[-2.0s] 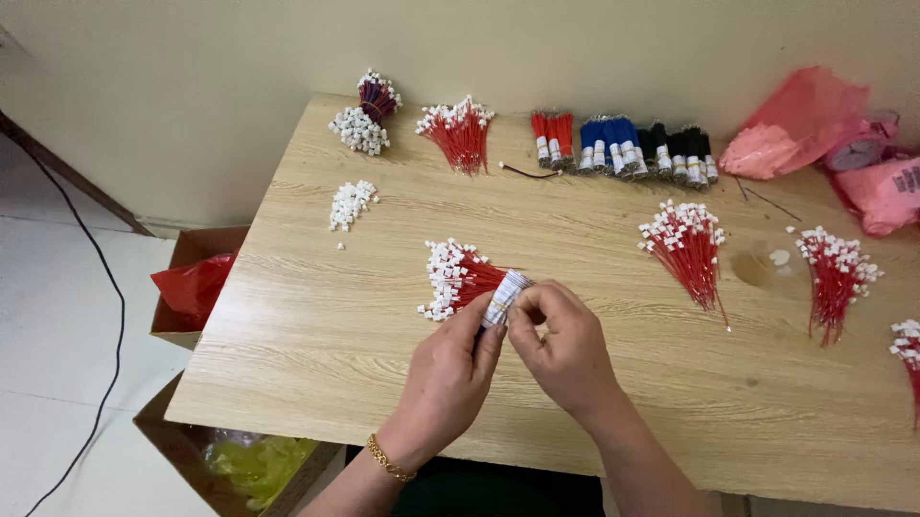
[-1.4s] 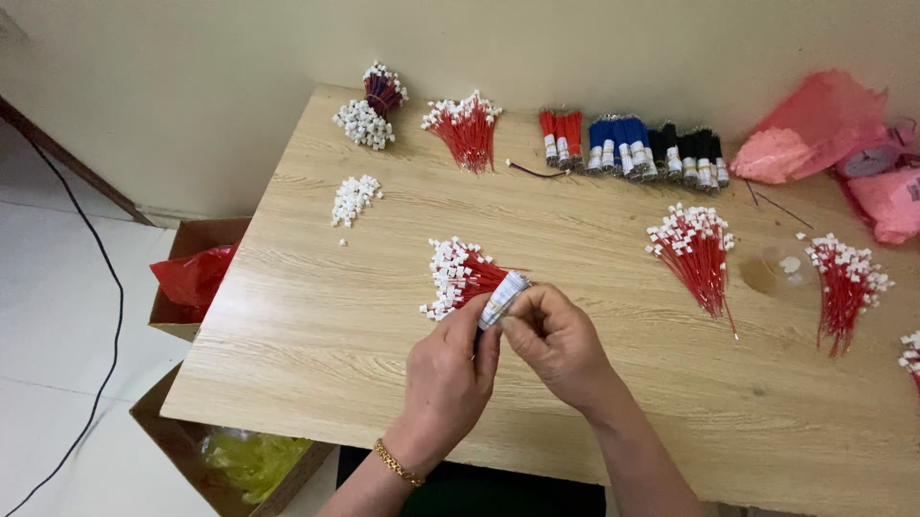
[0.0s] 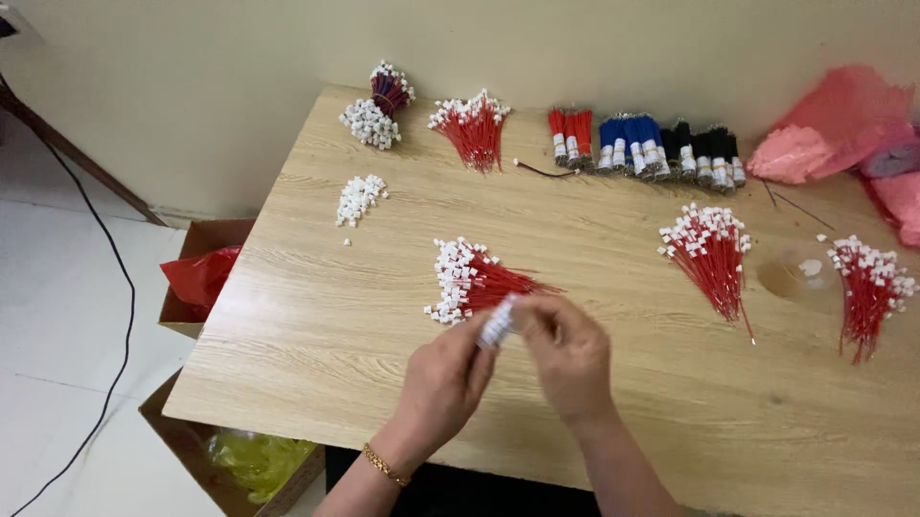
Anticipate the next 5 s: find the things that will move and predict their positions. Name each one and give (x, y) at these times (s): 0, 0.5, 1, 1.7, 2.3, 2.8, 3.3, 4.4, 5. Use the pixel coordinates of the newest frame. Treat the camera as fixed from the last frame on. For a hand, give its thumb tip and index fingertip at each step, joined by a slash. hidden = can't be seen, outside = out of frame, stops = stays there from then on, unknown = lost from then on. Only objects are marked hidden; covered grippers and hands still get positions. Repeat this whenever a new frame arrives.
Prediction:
large bundle of blue wires: (482, 345) (467, 331) (430, 336) (485, 344) (532, 351) (518, 379) (493, 375) (504, 331) (507, 337)
white printed paper wrapper: (497, 322) (479, 303) (438, 313) (498, 315) (550, 317) (540, 346) outside hidden hidden
thin rubber band: (503, 323) (481, 327) (567, 292) (799, 264) hidden hidden hidden hidden hidden
left hand: (492, 349)/(494, 311) (470, 323)/(480, 333) (432, 338)/(449, 338) unknown
right hand: (516, 316)/(512, 305) (486, 336)/(485, 329) (571, 301)/(568, 299) (815, 263)/(820, 256) (554, 321)/(556, 292) (560, 350)/(555, 319) outside/(744, 495) (496, 351)/(485, 352) (500, 357)/(485, 358)

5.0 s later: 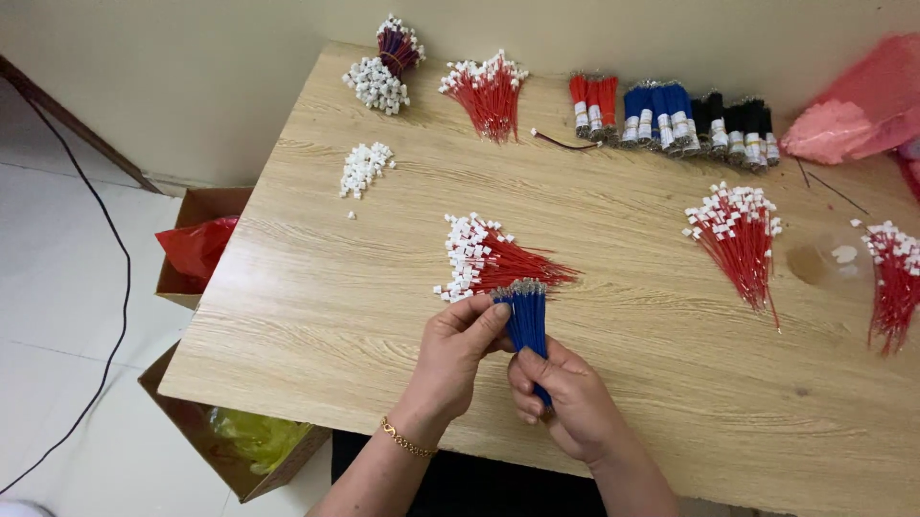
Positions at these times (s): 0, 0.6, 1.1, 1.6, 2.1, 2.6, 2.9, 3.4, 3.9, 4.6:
large bundle of blue wires: (530, 330) (542, 330) (567, 322) (669, 285) (675, 303) stops
small bunch of blue wires: hidden (509, 317) (523, 343) (512, 342) (531, 343) (559, 334) (564, 333) (557, 321) (497, 300) (528, 267)
left hand: (505, 310)/(503, 310) (512, 314)/(515, 315) (508, 313)/(511, 316) (493, 312)/(493, 312) (518, 320)/(522, 317) (481, 311)/(482, 281) (501, 312)/(492, 252) (473, 280)/(467, 250) (451, 260)/(457, 246) (480, 251)/(483, 239)
right hand: (523, 352)/(505, 351) (524, 342)/(525, 355) (549, 330)/(542, 339) (667, 299)/(687, 302) (596, 313)/(605, 283) (553, 345)/(549, 357) (549, 339)/(553, 346) (549, 329)/(541, 331) (490, 306)/(488, 301) (516, 271)/(513, 274)

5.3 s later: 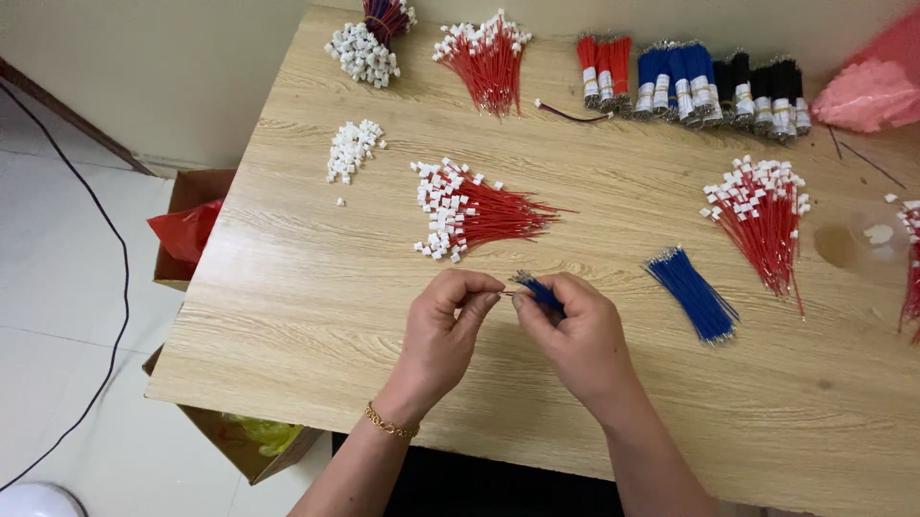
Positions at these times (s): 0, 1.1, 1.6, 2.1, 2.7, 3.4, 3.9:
small bunch of blue wires: (542, 294) (541, 304) (531, 294) (600, 240) (537, 267) (541, 287) (539, 289)
red wire with white connector: hidden hidden hidden hidden (475, 238) (505, 289) (501, 292)
left hand: (493, 292)/(499, 285) (493, 302)/(499, 292) (501, 301)/(507, 294) (450, 245)/(447, 224) (451, 232)/(457, 225) (492, 287)/(497, 286) (483, 282)/(496, 280)
right hand: (517, 300)/(521, 296) (521, 308)/(527, 306) (515, 296)/(520, 296) (593, 247)/(577, 248) (522, 270)/(519, 270) (512, 290)/(514, 289) (521, 290)/(525, 283)

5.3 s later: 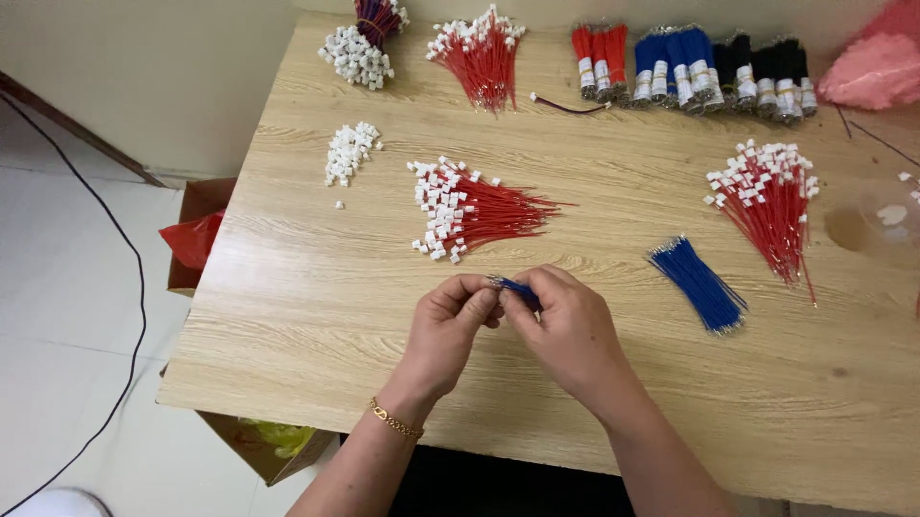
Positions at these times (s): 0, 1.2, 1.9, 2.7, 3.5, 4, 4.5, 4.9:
small bunch of blue wires: (522, 293) (531, 267) (536, 287) (524, 284) (520, 289) (515, 289) (570, 250) (535, 258)
red wire with white connector: hidden (478, 245) (506, 284) (493, 286) (493, 289) (491, 290) (502, 291) (500, 291)
left hand: (492, 291)/(498, 287) (445, 240)/(441, 233) (492, 283)/(496, 274) (478, 285)/(486, 272) (478, 288)/(484, 274) (482, 289)/(488, 279) (461, 291)/(464, 284) (462, 267)/(449, 257)
right hand: (502, 293)/(506, 292) (512, 267)/(509, 265) (507, 292)/(507, 284) (508, 285)/(515, 279) (505, 292)/(512, 293) (503, 291)/(509, 292) (553, 241)/(540, 246) (537, 258)/(529, 260)

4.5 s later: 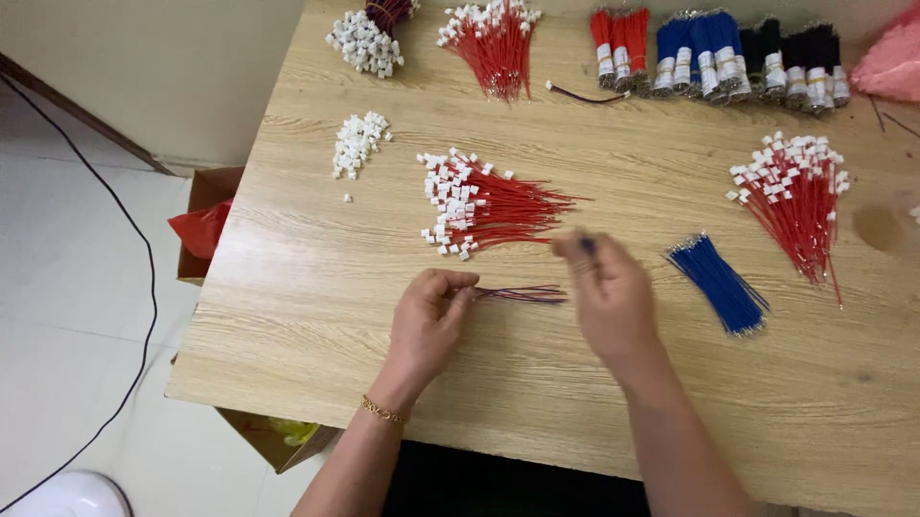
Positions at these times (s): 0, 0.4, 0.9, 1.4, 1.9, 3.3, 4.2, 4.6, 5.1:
small bunch of blue wires: (586, 250) (549, 258) (543, 282) (540, 294) (543, 285) (539, 296) (530, 299) (548, 284) (536, 284)
red wire with white connector: hidden hidden (501, 256) (506, 284) (516, 284) (505, 297) (502, 296) (527, 289) (499, 301)
red wire with white connector: hidden hidden hidden (491, 335) (491, 335) (491, 335) (495, 325) (497, 321) (469, 306)
left hand: (471, 290)/(474, 282) (472, 263)/(459, 253) (476, 280)/(470, 270) (497, 286)/(498, 273) (497, 288)/(503, 285) (493, 296)/(495, 279) (492, 300)/(497, 283) (500, 333)/(480, 307) (461, 313)/(456, 300)
right hand: (569, 240)/(555, 245) (551, 257)/(543, 260) (518, 284)/(520, 281) (514, 297)/(512, 289) (515, 289)/(515, 288) (516, 301)/(524, 293) (512, 304)/(519, 305) (535, 287)/(536, 286) (526, 287)/(517, 288)

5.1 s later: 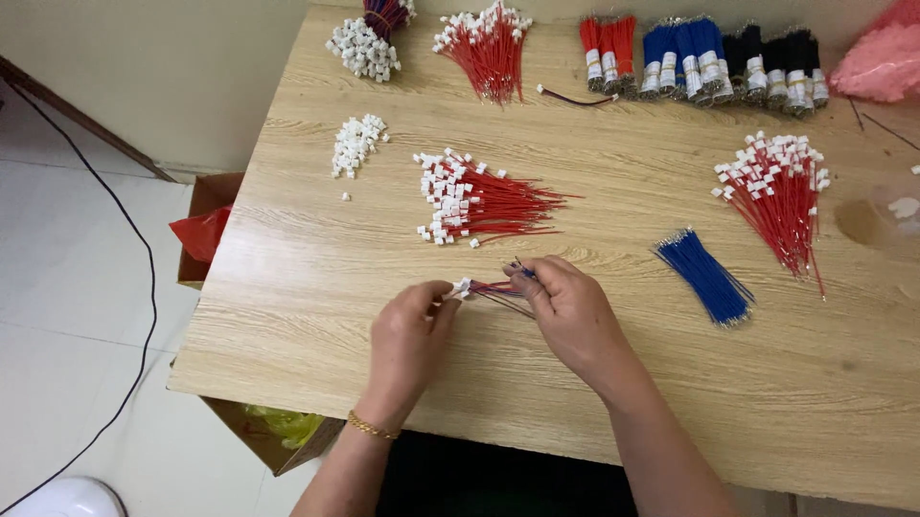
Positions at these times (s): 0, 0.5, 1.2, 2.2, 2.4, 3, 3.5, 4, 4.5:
small bunch of blue wires: (525, 271) (517, 279) (517, 293) (507, 295) (509, 294) (545, 249) (535, 272) (539, 282) (531, 288)
red wire with white connector: (460, 292) (453, 289) (472, 295) (483, 292) (486, 292) (504, 295) (504, 295) hidden hidden
red wire with white connector: hidden hidden hidden hidden hidden (501, 236) (497, 262) (504, 283) (495, 285)
left hand: (454, 303)/(450, 291) (443, 295)/(450, 283) (458, 295)/(464, 279) (479, 297)/(483, 289) (480, 297)/(483, 289) (483, 255)/(471, 242) (492, 268)/(492, 256) (494, 280)/(499, 271) (483, 280)/(490, 270)
right hand: (515, 274)/(507, 276) (505, 281)/(502, 283) (490, 297)/(491, 295) (492, 297)/(494, 300) (495, 292)/(494, 295) (538, 254)/(531, 259) (517, 274)/(515, 274) (517, 285)/(517, 280) (512, 285)/(511, 282)

